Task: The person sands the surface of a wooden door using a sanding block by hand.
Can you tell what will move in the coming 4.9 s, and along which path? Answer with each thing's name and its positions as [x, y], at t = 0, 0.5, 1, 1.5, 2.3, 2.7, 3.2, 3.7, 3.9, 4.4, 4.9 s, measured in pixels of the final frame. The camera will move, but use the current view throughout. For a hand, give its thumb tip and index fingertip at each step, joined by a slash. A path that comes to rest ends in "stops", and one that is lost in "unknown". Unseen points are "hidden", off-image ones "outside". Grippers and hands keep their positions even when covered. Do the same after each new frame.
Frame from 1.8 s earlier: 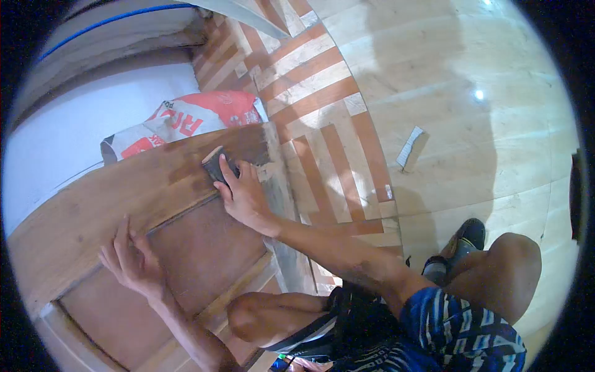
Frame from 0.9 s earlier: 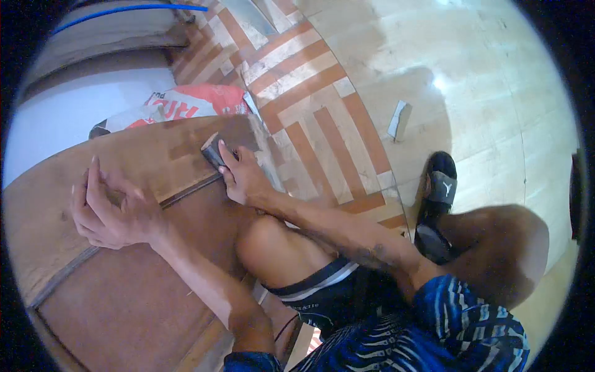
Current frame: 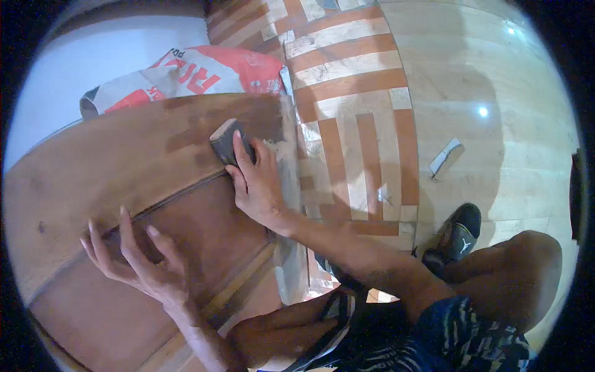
sanding block wrapped in dark sandpaper: [231, 144] [218, 114] [203, 123] [159, 148] [242, 87] [259, 95] [233, 153] [266, 113] [260, 128] [265, 115] [253, 102]
left hand: [146, 226]/[124, 207] [166, 236]/[147, 215] [146, 229]/[130, 208] [139, 241]/[126, 225] [191, 239]/[193, 230] [228, 243]/[228, 232] [247, 248]/[252, 235] [257, 253]/[258, 235] [263, 254]/[266, 231] [266, 255]/[265, 225] [263, 266]/[263, 248]
right hand: [231, 169]/[238, 132] [220, 134]/[226, 98] [212, 145]/[209, 107] [170, 167]/[162, 120] [237, 110]/[247, 79] [251, 110]/[265, 85] [233, 160]/[247, 131] [262, 122]/[275, 103] [258, 135]/[272, 115] [265, 126]/[276, 113] [243, 125]/[258, 103]

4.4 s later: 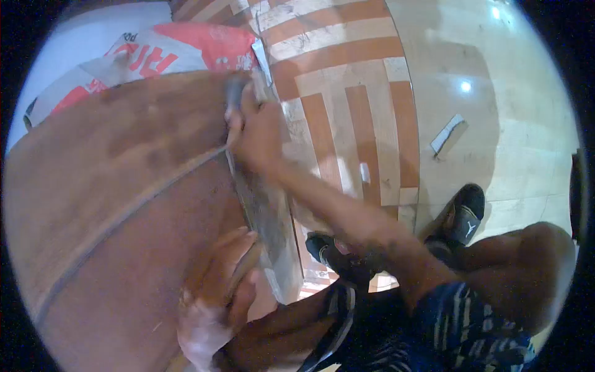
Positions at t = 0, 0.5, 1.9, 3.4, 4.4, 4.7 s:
sanding block wrapped in dark sandpaper: [236, 95] [221, 80] [216, 61] [248, 77] [159, 134] [100, 178]
left hand: [255, 277]/[249, 242] [253, 288]/[251, 266] [275, 295]/[273, 285] [293, 304]/[286, 296] [287, 308]/[283, 300] [285, 307]/[279, 298]
right hand: [237, 108]/[250, 92] [210, 109]/[228, 81] [204, 88]/[217, 54] [234, 94]/[245, 82] [175, 159]/[177, 110] [121, 196]/[103, 133]

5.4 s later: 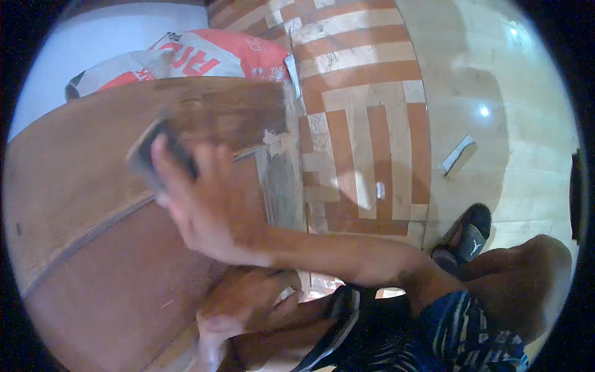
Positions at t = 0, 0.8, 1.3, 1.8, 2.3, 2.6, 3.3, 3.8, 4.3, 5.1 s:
sanding block wrapped in dark sandpaper: [160, 160] [205, 143] [267, 91] [272, 102] [235, 143] [253, 118] [269, 107] [234, 148] [278, 104] [287, 90]
left hand: [288, 299]/[286, 292] [292, 299]/[293, 289] [295, 300]/[291, 290] [298, 298]/[294, 288] [300, 301]/[298, 291] [296, 299]/[295, 289] [297, 296]/[294, 286] [301, 303]/[300, 293] [297, 300]/[296, 291] [294, 294]/[295, 284]
right hand: [172, 196]/[164, 136] [214, 162]/[223, 111] [262, 105]/[278, 76] [258, 110]/[275, 97] [230, 145]/[256, 124] [243, 121]/[272, 108] [254, 114]/[274, 104] [232, 148]/[256, 126] [266, 109]/[283, 97] [278, 88]/[282, 88]

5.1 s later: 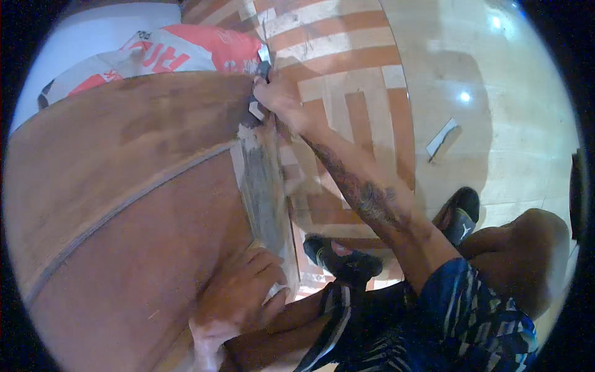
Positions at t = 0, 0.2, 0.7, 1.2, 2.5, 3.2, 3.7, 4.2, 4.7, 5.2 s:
sanding block wrapped in dark sandpaper: [261, 81] [195, 139] [201, 76] [141, 99] [184, 74] [183, 136] [253, 81] [237, 105] [213, 137] [235, 87]
left hand: [283, 295]/[283, 284] [284, 302]/[284, 290] [290, 307]/[288, 298] [284, 290]/[281, 283] [286, 299]/[286, 292] [290, 305]/[288, 297] [291, 304]/[288, 292] [290, 294]/[284, 284] [297, 302]/[291, 289] [296, 300]/[291, 288]
right hand: [251, 80]/[256, 79] [200, 148]/[214, 115] [192, 98]/[217, 60] [136, 140]/[158, 75] [177, 102]/[200, 60] [186, 157]/[205, 108] [238, 90]/[246, 84] [232, 108]/[246, 86] [214, 137]/[235, 101] [220, 101]/[235, 76]

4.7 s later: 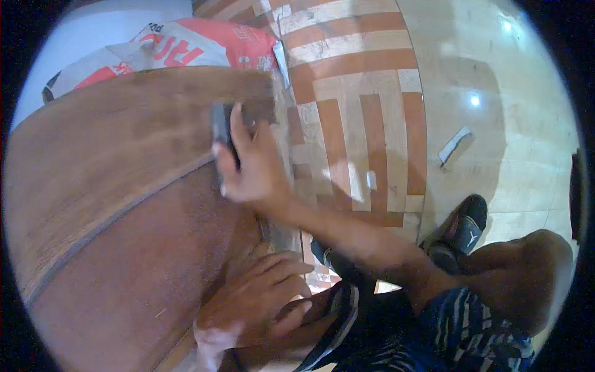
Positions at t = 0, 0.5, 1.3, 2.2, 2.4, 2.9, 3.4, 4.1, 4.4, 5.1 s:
sanding block wrapped in dark sandpaper: [226, 135] [249, 83] [191, 57] [152, 163] [225, 60] [195, 128] [212, 111] [212, 135] [236, 100] [262, 77]
left hand: [307, 305]/[301, 292] [305, 302]/[300, 290] [299, 297]/[299, 285] [293, 299]/[292, 290] [296, 300]/[296, 290] [297, 297]/[297, 288] [307, 308]/[306, 295] [304, 305]/[301, 289] [296, 298]/[296, 283] [293, 289]/[294, 272]
right hand: [227, 134]/[250, 98] [234, 98]/[250, 72] [173, 72]/[209, 30] [156, 181]/[172, 113] [204, 86]/[227, 58] [200, 135]/[215, 108] [211, 137]/[231, 92] [211, 160]/[228, 112] [225, 122]/[246, 81] [253, 82]/[273, 72]

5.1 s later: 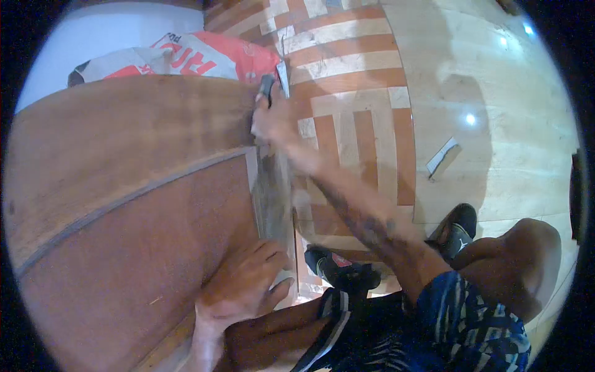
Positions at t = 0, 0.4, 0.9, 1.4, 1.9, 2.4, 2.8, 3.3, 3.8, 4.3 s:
sanding block wrapped in dark sandpaper: [266, 92] [262, 93] [226, 137] [236, 119] [267, 91] [242, 122] [249, 127] [261, 117] [275, 94] [259, 133]
left hand: [285, 282]/[287, 266] [289, 283]/[286, 269] [291, 293]/[295, 279] [293, 294]/[298, 275] [290, 290]/[289, 276] [291, 288]/[289, 273] [290, 286]/[289, 269] [292, 290]/[295, 271] [287, 286]/[288, 270] [289, 283]/[293, 264]
right hand: [258, 96]/[276, 88] [253, 98]/[270, 81] [223, 161]/[238, 120] [238, 139]/[251, 100] [259, 110]/[272, 75] [243, 141]/[255, 103] [252, 138]/[264, 103] [262, 122]/[275, 89] [271, 107]/[282, 83] [262, 142]/[275, 108]

